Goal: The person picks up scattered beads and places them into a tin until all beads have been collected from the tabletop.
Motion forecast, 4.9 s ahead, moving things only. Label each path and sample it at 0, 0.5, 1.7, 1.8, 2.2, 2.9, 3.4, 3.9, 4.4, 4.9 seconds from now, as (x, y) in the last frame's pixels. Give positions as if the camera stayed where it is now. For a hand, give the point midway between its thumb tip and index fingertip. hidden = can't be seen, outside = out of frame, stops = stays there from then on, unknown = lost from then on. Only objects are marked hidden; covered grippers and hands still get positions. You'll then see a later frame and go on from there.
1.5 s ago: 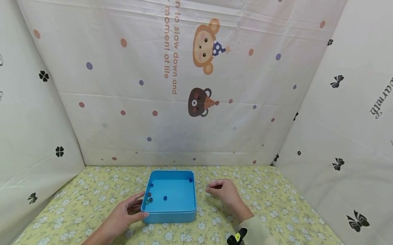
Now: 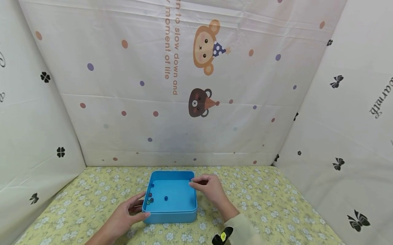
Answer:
green glass bead: (190, 182) (186, 182) (174, 184) (173, 184) (170, 183) (167, 185) (167, 186) (166, 188) (165, 192) (165, 194)
right hand: (190, 185) (185, 185) (173, 187) (172, 186) (169, 186) (166, 189) (164, 190) (165, 191) stops

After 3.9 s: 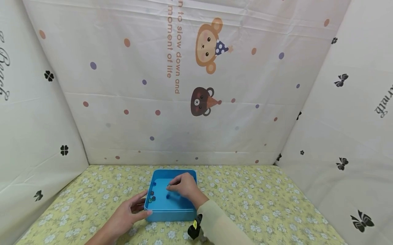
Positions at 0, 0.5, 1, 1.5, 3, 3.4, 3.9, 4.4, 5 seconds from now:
green glass bead: (168, 187) (168, 191) (167, 193) (160, 202) stops
right hand: (167, 190) (167, 191) (167, 192) (167, 191) (179, 178) (189, 173) (201, 170) (206, 171) (212, 175)

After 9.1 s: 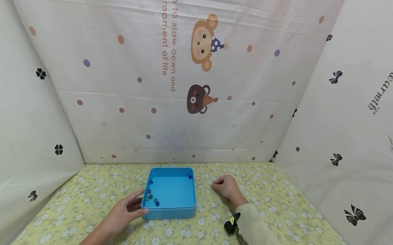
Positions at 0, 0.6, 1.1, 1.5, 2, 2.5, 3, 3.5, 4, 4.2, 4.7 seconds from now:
yellow-green glass bead: (212, 184) (210, 183) (206, 182) (203, 181) (199, 180) (189, 180) (180, 179) (173, 180) (168, 179) (167, 179) (165, 179)
right hand: (213, 188) (210, 188) (206, 185) (204, 184) (199, 183) (189, 183) (180, 182) (173, 183) (167, 182) (166, 182) (163, 183)

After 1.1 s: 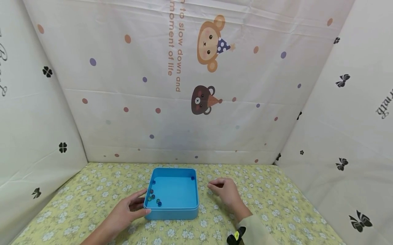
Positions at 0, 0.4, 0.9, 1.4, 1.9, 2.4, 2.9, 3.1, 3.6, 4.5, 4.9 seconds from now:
yellow-green glass bead: (209, 183) (207, 183) (202, 182) (193, 181) (184, 180) (177, 180) (171, 180) (170, 179) (168, 180) (165, 187) (165, 189)
right hand: (209, 186) (207, 186) (202, 184) (193, 184) (183, 183) (176, 183) (170, 183) (169, 182) (166, 184) (164, 188) (164, 188)

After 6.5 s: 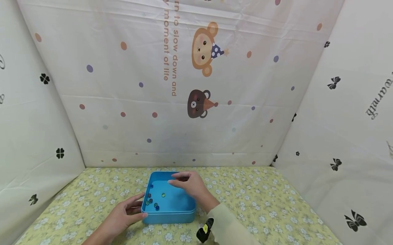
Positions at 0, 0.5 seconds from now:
right hand: (170, 182) (188, 177)

